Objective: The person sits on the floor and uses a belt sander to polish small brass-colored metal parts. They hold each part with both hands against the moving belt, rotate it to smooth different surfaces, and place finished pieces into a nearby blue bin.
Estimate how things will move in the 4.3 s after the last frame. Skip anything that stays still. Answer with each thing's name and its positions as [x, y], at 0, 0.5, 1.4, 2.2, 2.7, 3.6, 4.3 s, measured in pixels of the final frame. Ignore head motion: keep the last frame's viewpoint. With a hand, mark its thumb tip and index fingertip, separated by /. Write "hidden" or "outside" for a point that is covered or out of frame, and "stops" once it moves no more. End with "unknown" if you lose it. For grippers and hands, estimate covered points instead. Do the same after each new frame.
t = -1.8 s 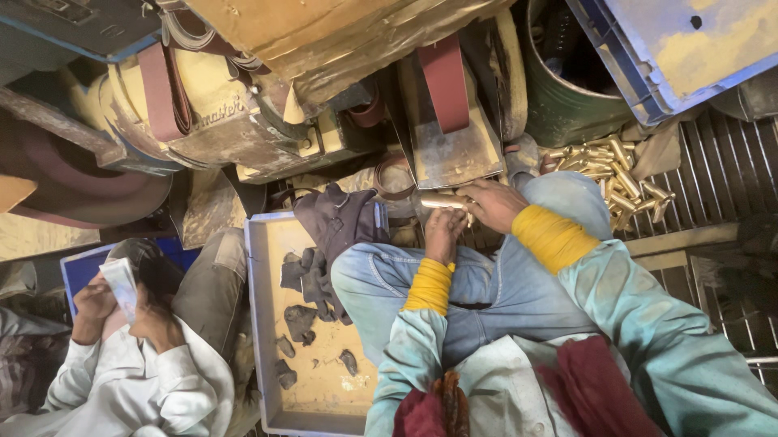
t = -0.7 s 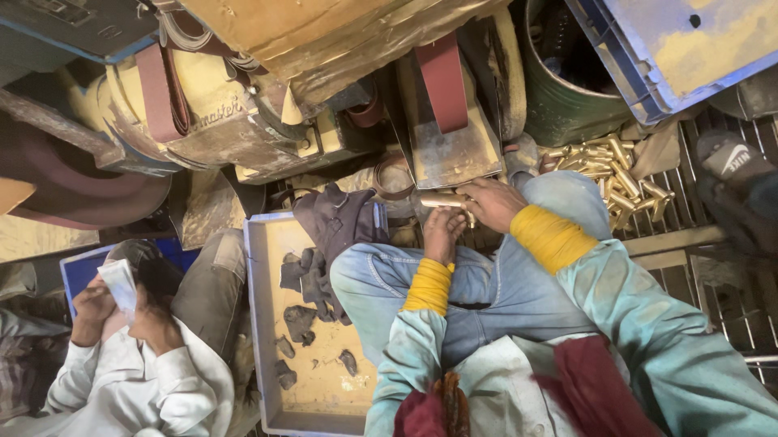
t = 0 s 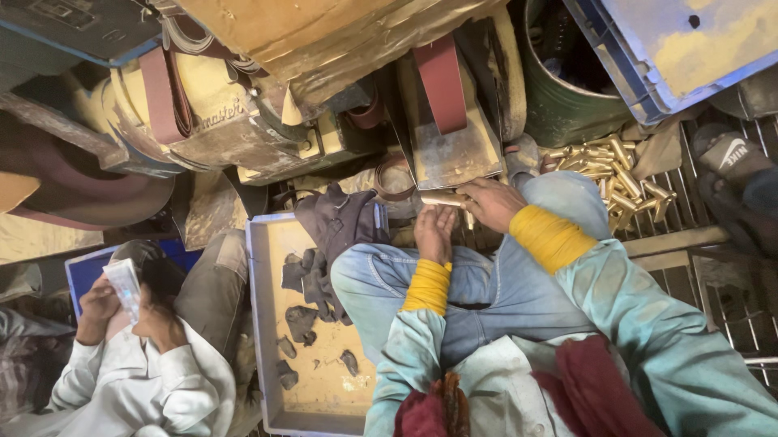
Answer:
left hand: [429, 203]/[435, 195] [435, 200]/[431, 196] [452, 206]/[441, 196] [432, 203]/[439, 201] [441, 202]/[440, 198] [452, 206]/[443, 198] [445, 205]/[443, 199]
right hand: [465, 203]/[461, 190] [465, 187]/[461, 183] [461, 196]/[452, 208] [461, 197]/[453, 208] [461, 195]/[451, 206] [465, 188]/[456, 201] [467, 180]/[457, 196]

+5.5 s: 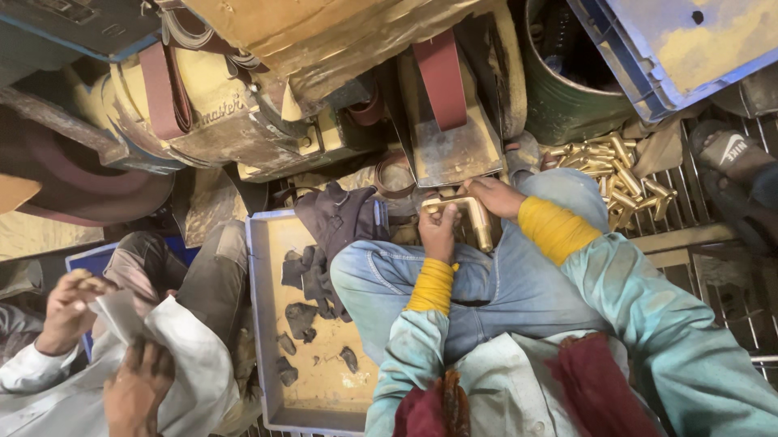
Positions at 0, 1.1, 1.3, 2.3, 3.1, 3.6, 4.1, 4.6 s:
right hand: [462, 179]/[451, 191] [459, 182]/[459, 185] [459, 182]/[458, 184] [461, 181]/[461, 180] [456, 191]/[458, 186] stops

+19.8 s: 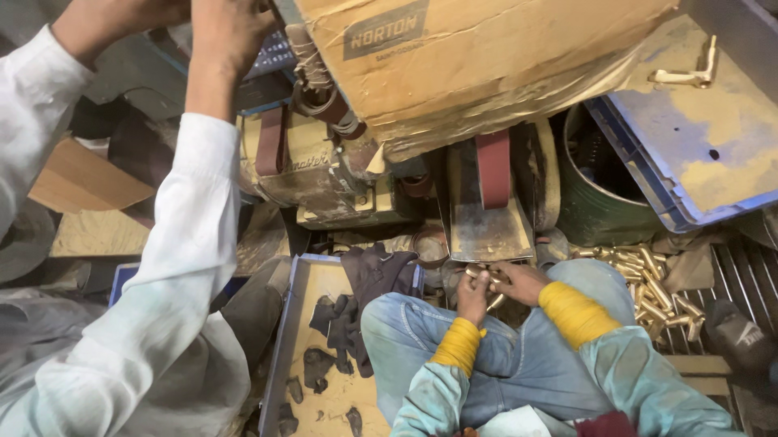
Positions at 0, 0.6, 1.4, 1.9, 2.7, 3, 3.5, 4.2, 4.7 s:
right hand: [487, 287]/[489, 264] [502, 280]/[499, 259] stops

